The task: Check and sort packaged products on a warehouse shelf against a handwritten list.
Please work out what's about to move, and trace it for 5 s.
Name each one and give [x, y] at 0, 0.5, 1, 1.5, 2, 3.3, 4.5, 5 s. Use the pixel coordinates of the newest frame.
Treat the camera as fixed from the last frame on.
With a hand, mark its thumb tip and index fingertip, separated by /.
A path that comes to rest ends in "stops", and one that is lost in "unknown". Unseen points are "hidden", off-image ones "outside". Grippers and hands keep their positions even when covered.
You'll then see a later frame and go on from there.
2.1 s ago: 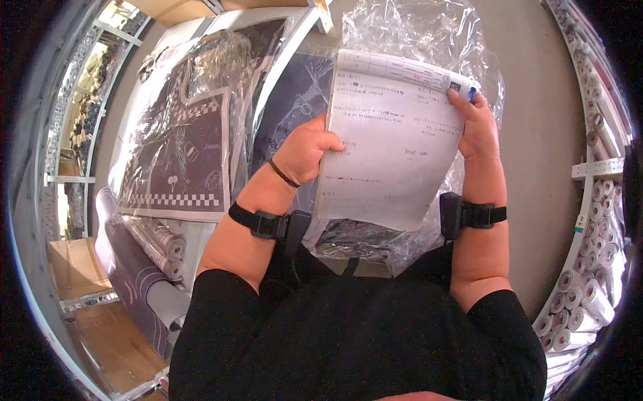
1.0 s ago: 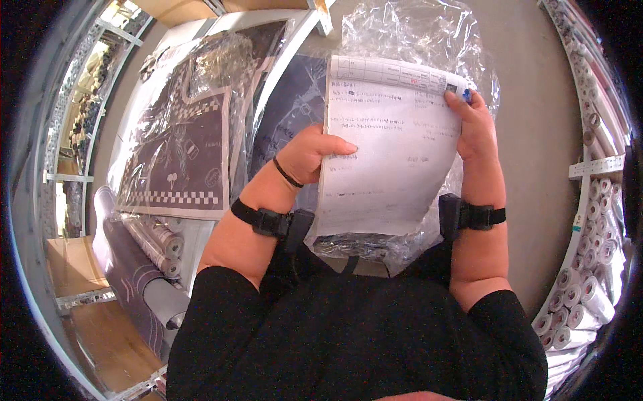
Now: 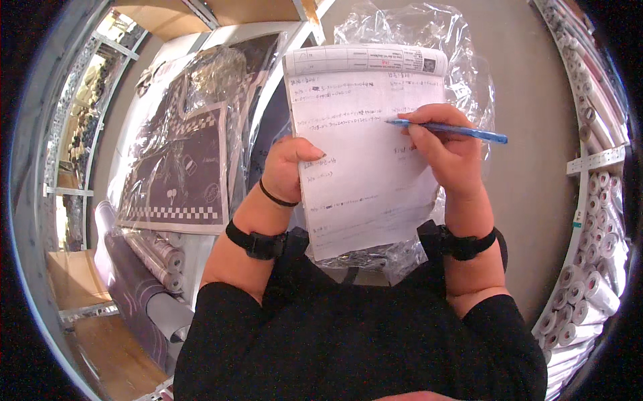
stack of papers with handwritten list: [367, 148] [366, 150] [366, 151] [364, 151] [373, 155] [390, 154] [469, 152] [478, 188]
blue pen: [448, 129] [444, 130] [441, 131] [449, 125] [427, 152] [449, 131] [537, 212] [534, 266]
left hand: [314, 147]/[352, 120] [313, 149]/[350, 117] [314, 150]/[352, 119] [313, 154]/[350, 121] [328, 156]/[363, 126] [350, 161]/[377, 131] [281, 113]/[274, 97] [244, 122]/[247, 100]
right hand: [412, 133]/[412, 116] [406, 126]/[407, 119] [406, 128]/[406, 121] [410, 122]/[411, 115] [398, 143]/[397, 131] [429, 108]/[421, 93] [513, 180]/[523, 168] [519, 227]/[531, 217]

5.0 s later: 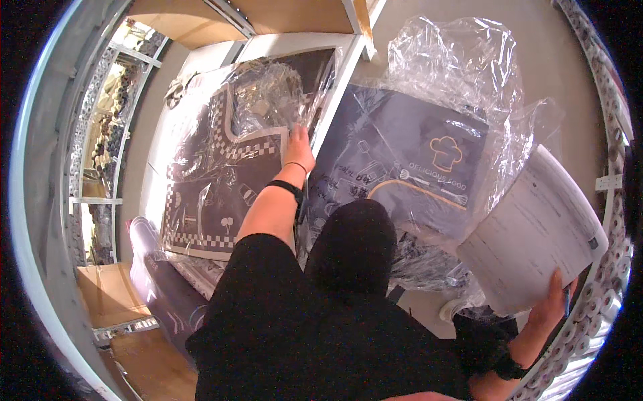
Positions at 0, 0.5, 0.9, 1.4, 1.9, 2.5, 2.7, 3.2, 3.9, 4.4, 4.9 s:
stack of papers with handwritten list: [535, 233] [542, 250] [557, 246] [561, 257] [555, 269] [552, 262] [548, 260] [545, 254] [532, 257] [523, 216] [480, 165]
blue pen: [567, 301] [574, 321] [576, 330] [576, 337] [578, 344] [583, 334] [583, 331] [582, 321] [572, 318] [582, 261] [545, 154]
left hand: [305, 147]/[307, 124] [292, 148]/[280, 126] [313, 162]/[312, 139] [416, 198]/[416, 195] [430, 238]/[441, 220] [437, 241]/[443, 222] [437, 243]/[442, 226] [436, 244]/[443, 225] [434, 240]/[442, 223] [437, 241]/[445, 219] [443, 238]/[440, 229]
right hand: [562, 271]/[570, 259] [568, 292]/[577, 284] [576, 297]/[589, 288] [579, 303]/[585, 297] [580, 314]/[578, 306] [584, 302]/[588, 293] [581, 300]/[588, 290] [579, 287]/[587, 279] [569, 287]/[577, 280] [565, 237]/[573, 224] [520, 149]/[519, 134]

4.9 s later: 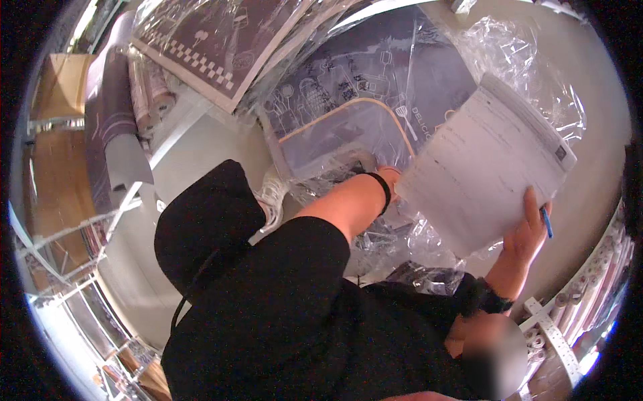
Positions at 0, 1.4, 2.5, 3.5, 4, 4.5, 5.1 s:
stack of papers with handwritten list: [484, 165] [427, 168] [422, 177] [423, 176] [419, 175] [413, 179] [423, 173]
blue pen: [547, 223] [510, 179] [508, 176] [508, 182] [505, 178] [505, 172] [506, 189]
left hand: [387, 199]/[390, 190] [364, 190]/[371, 167] [358, 197]/[375, 172] [353, 199]/[371, 173] [352, 194]/[370, 170] [346, 188]/[364, 165] [337, 191]/[357, 158]
right hand: [532, 192]/[539, 181] [482, 163]/[478, 140] [479, 161]/[474, 142] [479, 165]/[477, 143] [476, 162]/[472, 142] [476, 169]/[470, 140] [477, 181]/[481, 145]

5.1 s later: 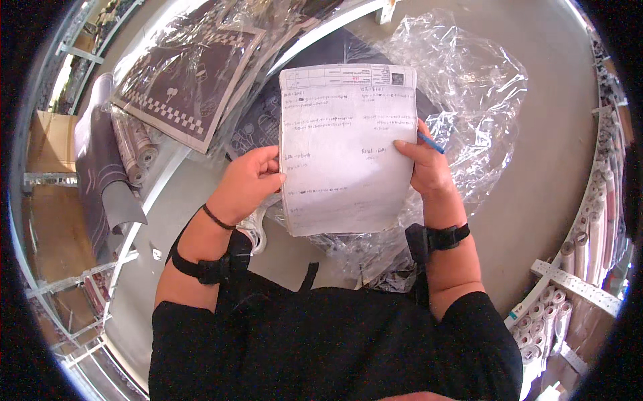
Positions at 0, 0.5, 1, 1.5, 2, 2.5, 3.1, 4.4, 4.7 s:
blue pen: [431, 142] [434, 147] [437, 148] [440, 153] [440, 151] [438, 136] stops
left hand: [282, 179]/[294, 153] [287, 183]/[298, 157] [298, 193]/[300, 145] [298, 198]/[306, 158] [297, 190]/[306, 154] [293, 179]/[292, 139] [297, 198]/[308, 148] [290, 196]/[296, 147] [291, 196]/[298, 147]
right hand: [398, 143]/[396, 116] [402, 148]/[400, 119] [404, 149]/[402, 120] [408, 149]/[406, 118] [407, 146]/[406, 116] [409, 133]/[405, 119] [411, 130]/[408, 115] [404, 128]/[401, 114] [403, 131]/[401, 116]

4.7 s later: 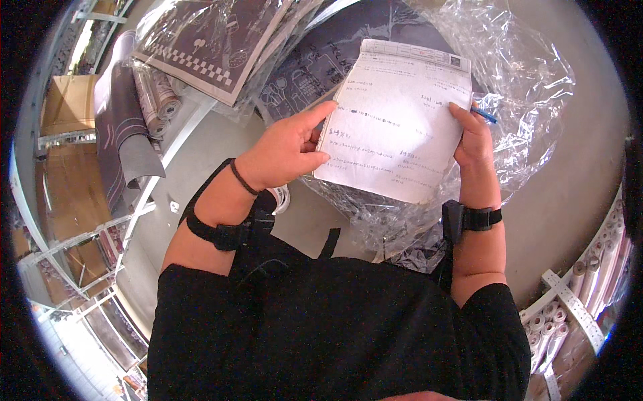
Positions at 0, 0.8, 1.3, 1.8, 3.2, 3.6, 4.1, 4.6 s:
stack of papers with handwritten list: [398, 120] [410, 116] [416, 115] [415, 121] [450, 113] [523, 253] [454, 327] [440, 339]
blue pen: [484, 115] [496, 125] [504, 129] [503, 129] [524, 163] hidden hidden hidden
plastic-wrapped gray Delicious Food mats: [321, 68] [321, 68] [321, 68] [321, 68] [321, 68] [321, 68] [321, 68] [411, 96]
left hand: [324, 158]/[337, 106] [330, 164]/[347, 105] [327, 163]/[343, 104] [332, 164]/[348, 106] [357, 121]/[386, 90] [366, 93]/[381, 84] [389, 162]/[400, 164] [408, 181]/[418, 182]
right hand: [451, 106]/[450, 91] [467, 112]/[457, 98] [478, 113]/[459, 93] [474, 115]/[457, 98] [497, 136]/[498, 122] [544, 309]/[544, 290] [451, 385]/[464, 366] [438, 400]/[444, 383]

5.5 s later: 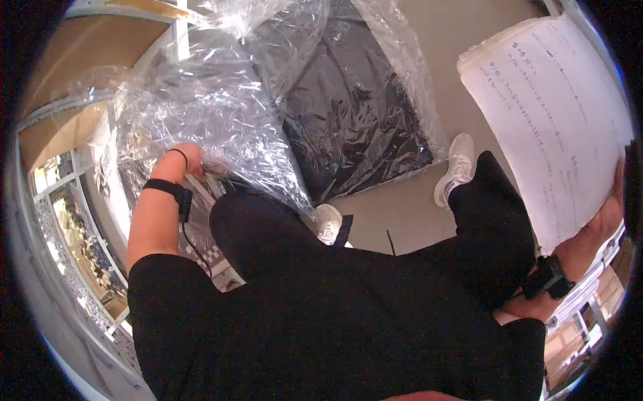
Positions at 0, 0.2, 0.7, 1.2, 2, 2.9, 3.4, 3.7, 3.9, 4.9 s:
stack of papers with handwritten list: [555, 125] [552, 126] [560, 148] [555, 169] hidden hidden hidden hidden hidden hidden
plastic-wrapped gray Delicious Food mats: [221, 125] [219, 118] [173, 128] stops
plastic-wrapped blue patterned mats with black backing: [347, 110] [347, 110] [347, 110] [347, 110] [332, 80] [269, 106] [271, 109] [272, 108] [277, 107] [268, 111]
left hand: [201, 181]/[195, 166] [206, 179]/[200, 164] [336, 144]/[329, 137] [320, 97]/[318, 95] [323, 125]/[339, 122] [235, 174]/[237, 168] [238, 172]/[243, 165] [239, 169]/[246, 165] [246, 164]/[251, 162] [238, 176]/[246, 173]
right hand: [617, 168]/[606, 148] [615, 174]/[602, 146] [615, 195]/[606, 169] [609, 210]/[608, 193] unknown

